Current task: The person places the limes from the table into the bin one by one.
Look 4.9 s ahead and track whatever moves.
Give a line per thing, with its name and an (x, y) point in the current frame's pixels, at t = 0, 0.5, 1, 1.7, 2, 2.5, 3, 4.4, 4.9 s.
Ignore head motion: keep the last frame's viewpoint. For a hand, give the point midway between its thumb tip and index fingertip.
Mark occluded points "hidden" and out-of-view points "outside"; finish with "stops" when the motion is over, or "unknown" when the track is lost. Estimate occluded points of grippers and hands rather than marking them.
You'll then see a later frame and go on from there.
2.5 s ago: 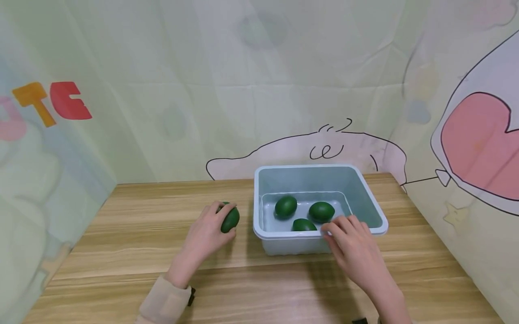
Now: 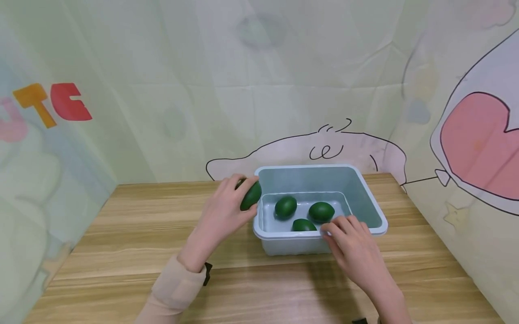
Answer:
green lime: (250, 194) (260, 188) (265, 184) (274, 181) (275, 181) (278, 181) (282, 183) (289, 191) (278, 229)
left hand: (247, 191) (255, 186) (261, 182) (268, 179) (270, 179) (273, 179) (276, 181) (283, 191) (281, 193)

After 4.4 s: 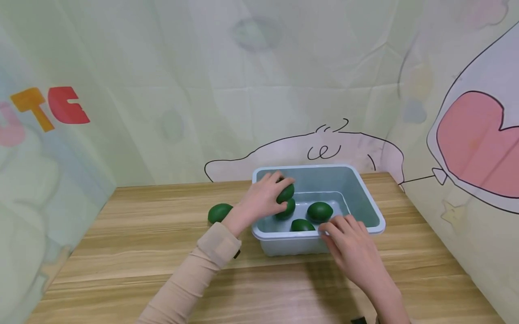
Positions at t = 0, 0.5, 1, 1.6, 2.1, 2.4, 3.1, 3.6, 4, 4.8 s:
green lime: (285, 192) (273, 229) stops
left hand: (281, 191) (279, 193) (276, 197) (271, 198) (264, 195) (260, 195) (243, 195) (234, 197) (229, 199) (223, 198)

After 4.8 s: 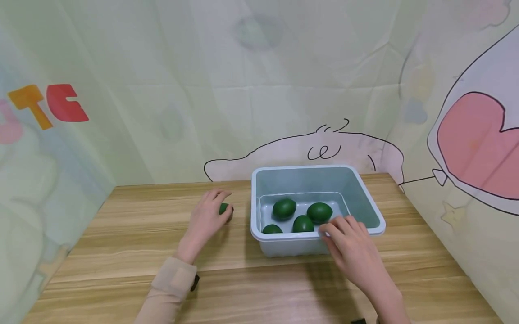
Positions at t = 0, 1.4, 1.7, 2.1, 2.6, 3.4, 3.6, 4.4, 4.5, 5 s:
left hand: (223, 198) (222, 205) (222, 207) (223, 210) (223, 210) (222, 213) (222, 212) (223, 210) stops

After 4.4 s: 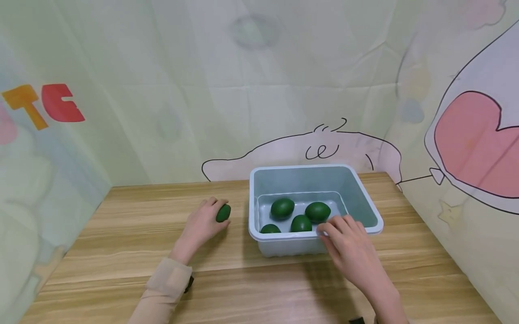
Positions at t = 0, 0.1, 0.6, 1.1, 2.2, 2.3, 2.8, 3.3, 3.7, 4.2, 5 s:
green lime: (223, 213) (223, 213) (225, 212) (227, 209) (237, 197) (239, 195) (250, 189) (263, 190) (270, 192) (276, 194) (276, 220)
left hand: (221, 210) (221, 210) (223, 209) (226, 205) (236, 193) (237, 191) (248, 187) (260, 188) (267, 191) (273, 194) (273, 198)

